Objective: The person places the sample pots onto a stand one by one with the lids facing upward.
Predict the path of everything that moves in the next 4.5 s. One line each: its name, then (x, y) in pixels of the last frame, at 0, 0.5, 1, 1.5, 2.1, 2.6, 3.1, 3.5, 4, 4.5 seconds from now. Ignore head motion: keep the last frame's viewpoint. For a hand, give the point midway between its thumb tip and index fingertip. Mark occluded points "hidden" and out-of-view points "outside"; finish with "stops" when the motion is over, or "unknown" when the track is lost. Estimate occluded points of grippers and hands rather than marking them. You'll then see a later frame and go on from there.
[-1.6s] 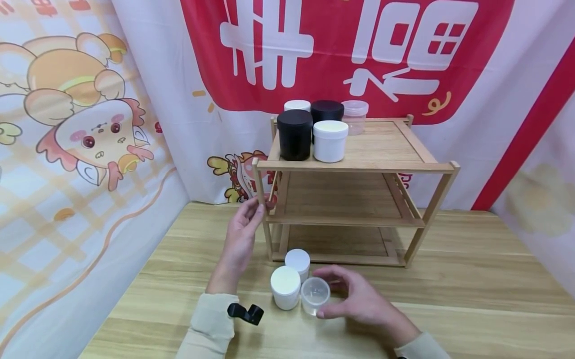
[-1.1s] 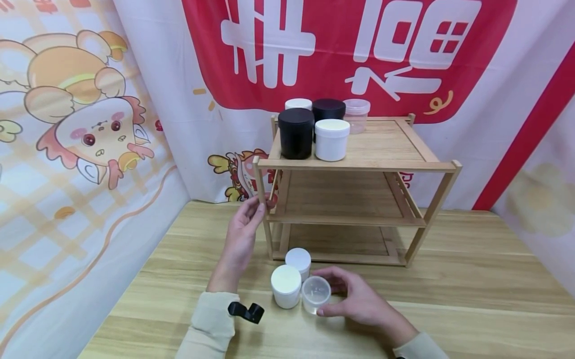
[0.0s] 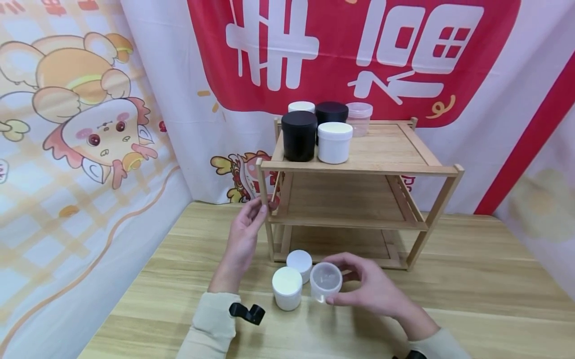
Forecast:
clear plastic sample pot: (326, 282) (335, 272) (341, 262) (358, 226) (375, 168) (375, 148) (367, 137) (366, 134) (365, 131) hidden
right hand: (319, 281) (330, 269) (336, 257) (355, 220) (372, 160) (372, 136) (363, 124) stops

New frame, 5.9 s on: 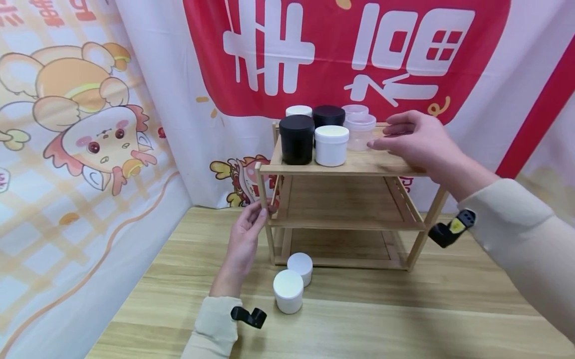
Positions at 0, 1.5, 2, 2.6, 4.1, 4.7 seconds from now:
large white sample pot: (288, 291) (288, 291) (288, 291) (288, 292) (296, 293) (316, 272)
right hand: (373, 129) (348, 252) (314, 276) (293, 286) (292, 288) (313, 267)

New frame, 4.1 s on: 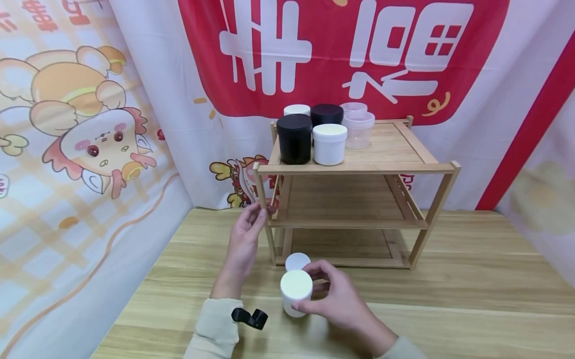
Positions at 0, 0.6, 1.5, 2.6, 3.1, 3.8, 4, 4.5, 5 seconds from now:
large white sample pot: (296, 293) (317, 272) (342, 251) (354, 246) (361, 243) (382, 201) (387, 182) (377, 138) (364, 137)
right hand: (293, 289) (313, 267) (340, 245) (353, 238) (361, 234) (384, 189) (389, 168) (378, 122) (364, 119)

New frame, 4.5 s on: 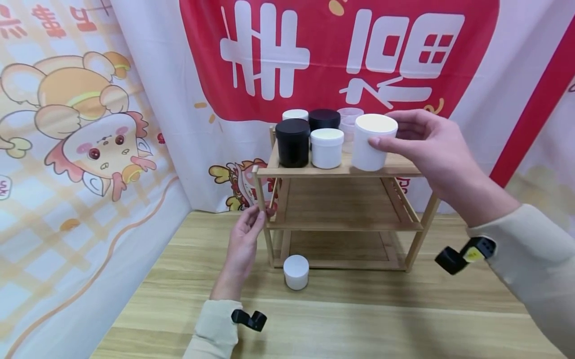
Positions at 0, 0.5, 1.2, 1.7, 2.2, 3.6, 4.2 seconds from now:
large white sample pot: (373, 142) (361, 140) stops
right hand: (373, 126) (360, 124) (360, 125) (383, 129) (374, 202) (297, 268) (295, 267)

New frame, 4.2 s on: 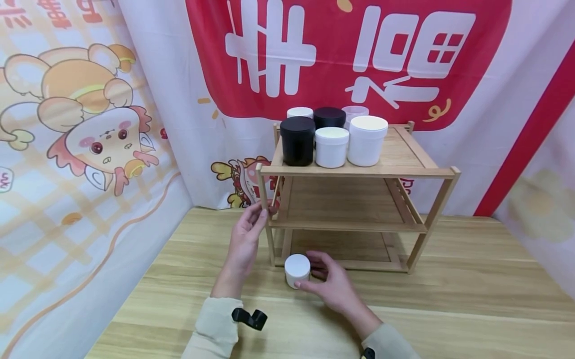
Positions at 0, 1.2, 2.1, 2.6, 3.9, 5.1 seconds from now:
small white sample pot: (297, 271) (298, 271) (301, 264) (309, 257) (341, 246) (422, 161)
right hand: (297, 267) (294, 268) (298, 260) (306, 253) (340, 242) (421, 155)

